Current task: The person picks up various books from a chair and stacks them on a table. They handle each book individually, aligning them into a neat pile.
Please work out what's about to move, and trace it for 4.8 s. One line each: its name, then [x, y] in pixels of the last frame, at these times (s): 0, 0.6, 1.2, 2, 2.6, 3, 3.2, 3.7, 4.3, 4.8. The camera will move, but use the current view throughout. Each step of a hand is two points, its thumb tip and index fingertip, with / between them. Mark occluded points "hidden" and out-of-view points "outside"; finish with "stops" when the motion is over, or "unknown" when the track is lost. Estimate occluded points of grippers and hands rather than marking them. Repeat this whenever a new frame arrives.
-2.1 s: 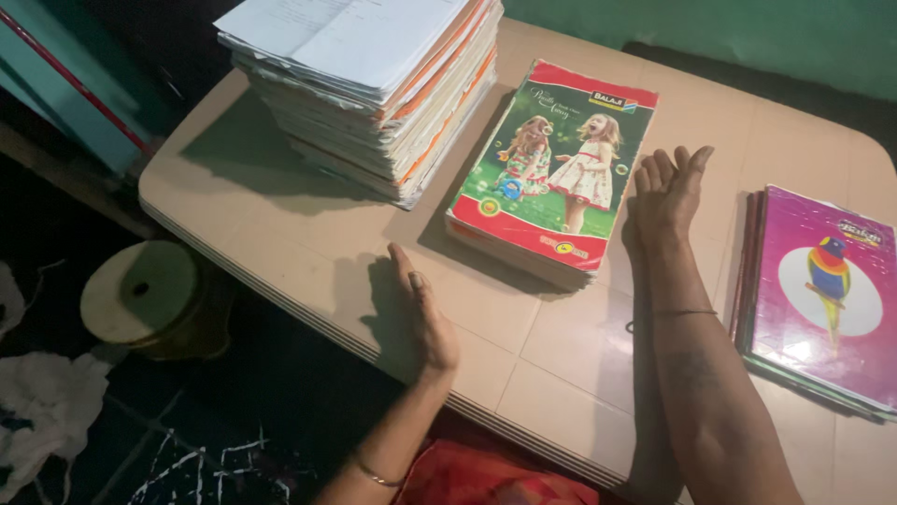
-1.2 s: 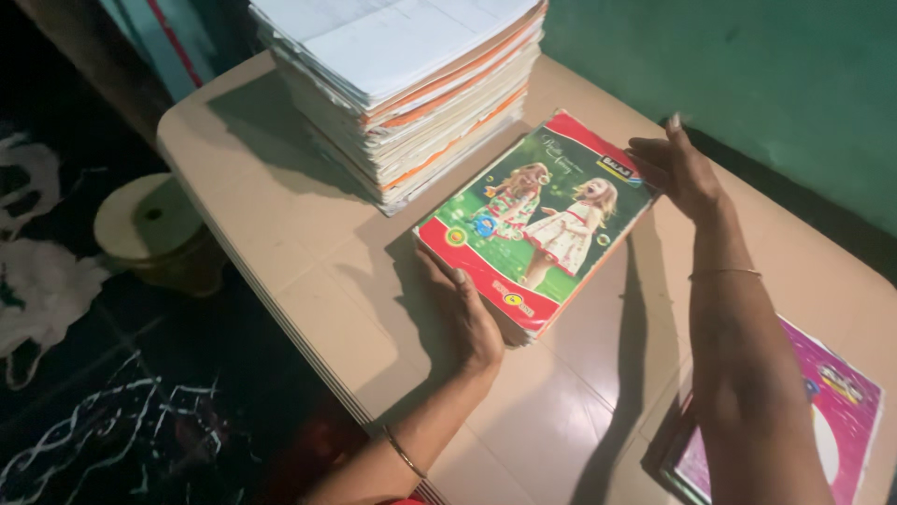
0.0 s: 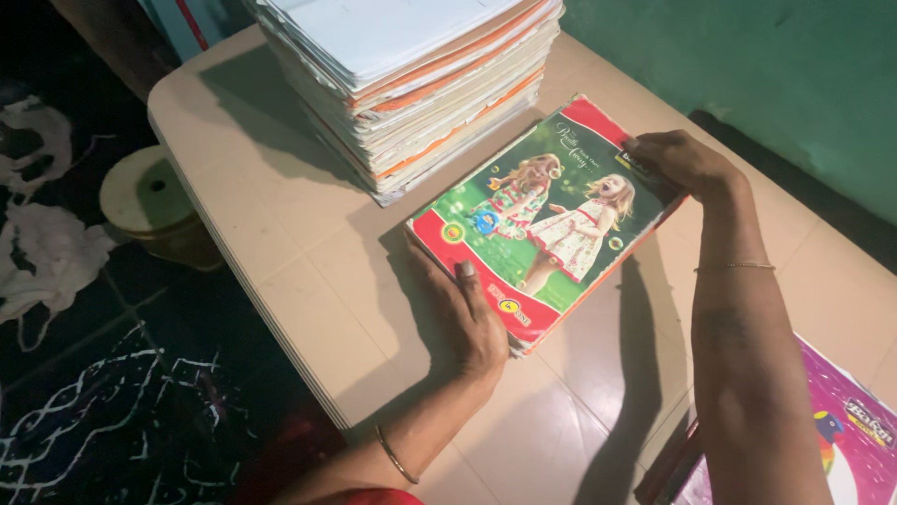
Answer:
left hand: [466, 261]/[408, 233] [467, 267]/[419, 245] [526, 282]/[520, 253] [525, 278]/[548, 239] [522, 286]/[543, 249] [522, 284]/[544, 250] [519, 278]/[537, 243] [508, 255]/[517, 230] [403, 149]/[436, 143] [472, 89]/[524, 110]
right hand: [630, 144]/[623, 148] [664, 117]/[664, 112] [507, 247]/[500, 186] [565, 138]/[608, 92] [530, 183]/[559, 135] [607, 175]/[682, 170] [611, 214]/[662, 220] [559, 328]/[597, 304] [579, 321]/[603, 300] [675, 222]/[679, 216]

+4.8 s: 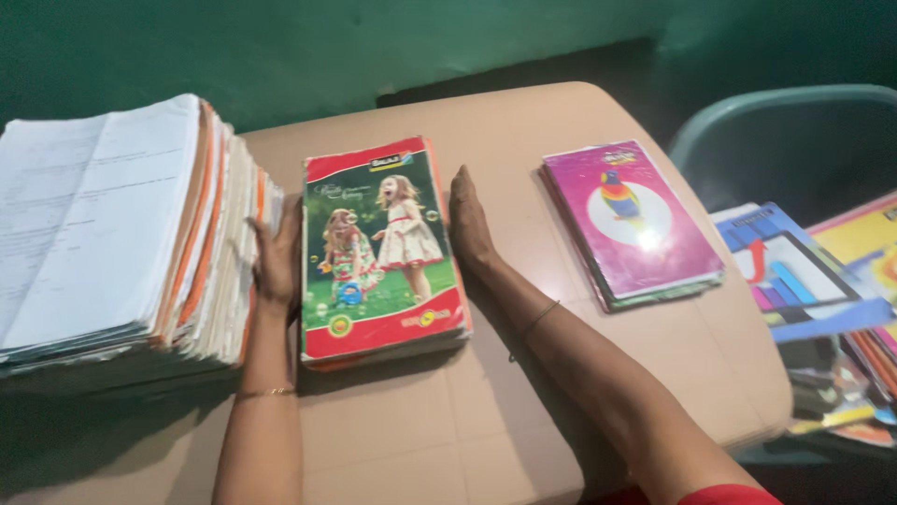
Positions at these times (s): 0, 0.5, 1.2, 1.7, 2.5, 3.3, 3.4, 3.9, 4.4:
left hand: [250, 229]/[302, 204] [279, 194]/[320, 175] [251, 254]/[313, 222] [264, 282]/[315, 247] [276, 306]/[301, 280] [630, 411]/[606, 355] [647, 418]/[635, 367] [747, 437]/[757, 398] [795, 442]/[815, 421]
right hand: [460, 182]/[461, 174] [455, 162]/[438, 158] [470, 219]/[448, 213] [457, 245]/[432, 237] [458, 290]/[460, 268] [514, 363]/[511, 339] [528, 371]/[527, 345] [611, 403]/[616, 377] [682, 412]/[685, 387]

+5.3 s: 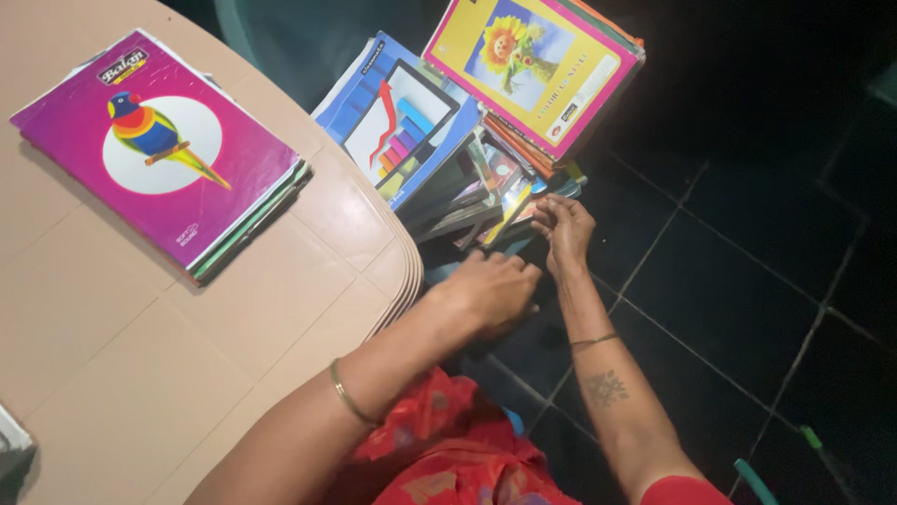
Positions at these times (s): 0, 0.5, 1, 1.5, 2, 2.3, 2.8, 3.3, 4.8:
yellow and pink sunflower notebook: [530, 65] [530, 65] [530, 65] [510, 70] [507, 72] [519, 82] [535, 84] [536, 69] [495, 9]
left hand: [532, 313]/[524, 284] [547, 280]/[553, 262] [490, 288]/[504, 271] [525, 273]/[527, 257] [515, 282]/[527, 265] [517, 284]/[531, 266] [533, 279]/[542, 262] [528, 112]/[512, 125] [422, 119]/[436, 83]
right hand: [553, 204]/[550, 198] [562, 179]/[561, 169] [541, 177]/[538, 165] [535, 178]/[531, 171] [540, 169]/[534, 163] [547, 163]/[544, 161] [567, 138]/[561, 142] [563, 121]/[567, 110] [552, 236]/[546, 213]

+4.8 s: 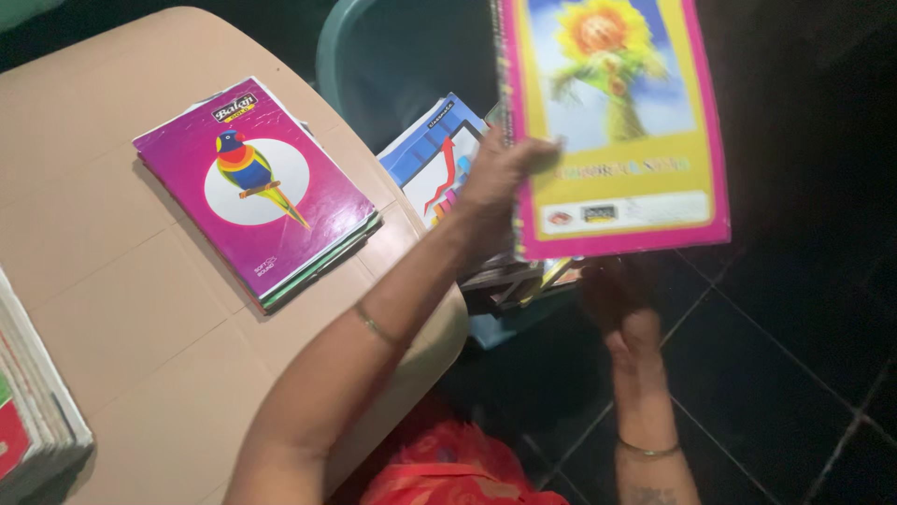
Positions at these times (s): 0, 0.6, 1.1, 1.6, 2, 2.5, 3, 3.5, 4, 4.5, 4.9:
yellow and pink sunflower notebook: [611, 84] [286, 139] [311, 210] [280, 238] [291, 242] [284, 238] [245, 249] [182, 207] [16, 203] [14, 267] [20, 292]
left hand: [552, 152]/[561, 128] [236, 251]/[239, 204] [230, 318]/[237, 260] [205, 298]/[196, 245] [182, 295]/[191, 245] [102, 285]/[138, 223] outside/[50, 229] outside outside outside outside
right hand: [615, 264]/[611, 244] [487, 228]/[440, 224] [385, 235]/[370, 212] [352, 235]/[334, 212] [361, 241]/[340, 220] [361, 229]/[340, 212] [324, 229]/[304, 214] [249, 200]/[227, 187] [80, 182]/[52, 168] [89, 220]/[72, 215] [71, 261]/[76, 219]

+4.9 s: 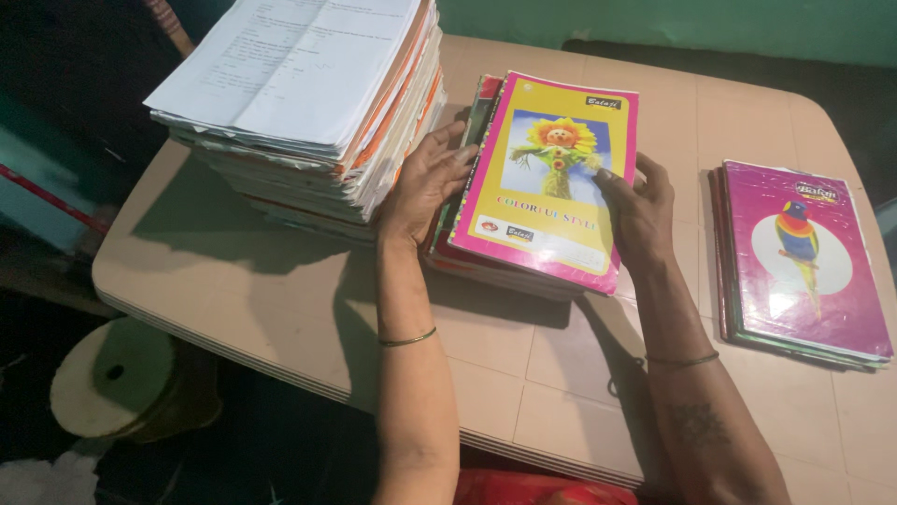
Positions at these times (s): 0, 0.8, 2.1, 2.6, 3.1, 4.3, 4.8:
yellow and pink sunflower notebook: [551, 175] [535, 164] [527, 169] [527, 170] [524, 169] stops
left hand: [463, 156]/[462, 130] [464, 168]/[450, 126] [462, 177]/[444, 135] [465, 175]/[455, 127] [524, 185]/[517, 139] [526, 192]/[505, 155] [529, 172]/[512, 141]
right hand: [604, 176]/[616, 157] [599, 184]/[612, 147] [585, 194]/[601, 155] [582, 197]/[600, 158] [577, 197]/[597, 162] [503, 138]/[509, 108] [502, 201]/[512, 150]

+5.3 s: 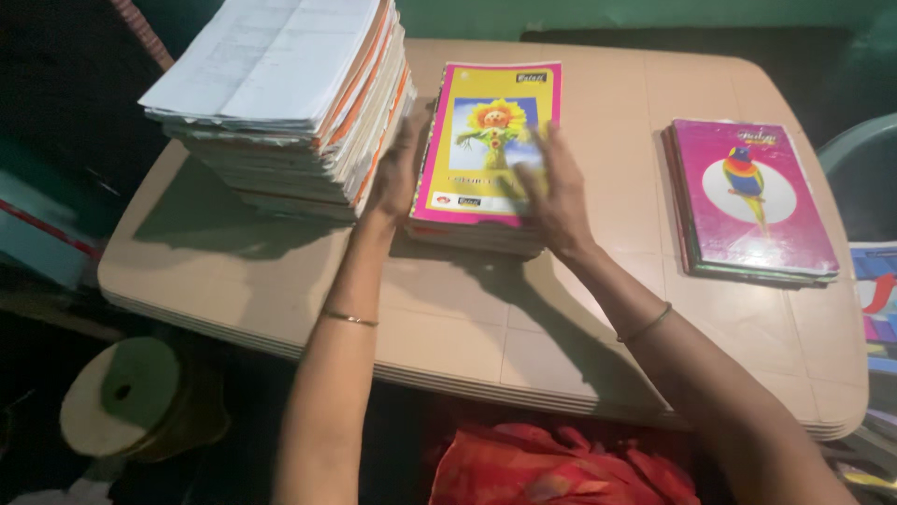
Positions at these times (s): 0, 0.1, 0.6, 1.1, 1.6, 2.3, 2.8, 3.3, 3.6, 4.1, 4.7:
yellow and pink sunflower notebook: [491, 140] [491, 140] [491, 143] [495, 142] [485, 150] [485, 150] [478, 157] stops
left hand: [405, 128]/[426, 115] [384, 138]/[407, 127] [408, 169]/[417, 151] [444, 183]/[418, 143] [475, 216]/[483, 169] [502, 210]/[495, 175] [474, 267]/[509, 186] [469, 265]/[509, 189] [471, 265]/[509, 189] [473, 270]/[512, 191] [430, 142]/[432, 104]
right hand: [520, 168]/[535, 129] [558, 155]/[570, 129] [550, 180]/[558, 161] [531, 192]/[556, 165] [469, 182]/[461, 159] [452, 146]/[460, 102] [459, 92]/[491, 105] [463, 77]/[497, 97] [461, 76]/[495, 96] [461, 79]/[473, 61] [609, 117]/[593, 113]

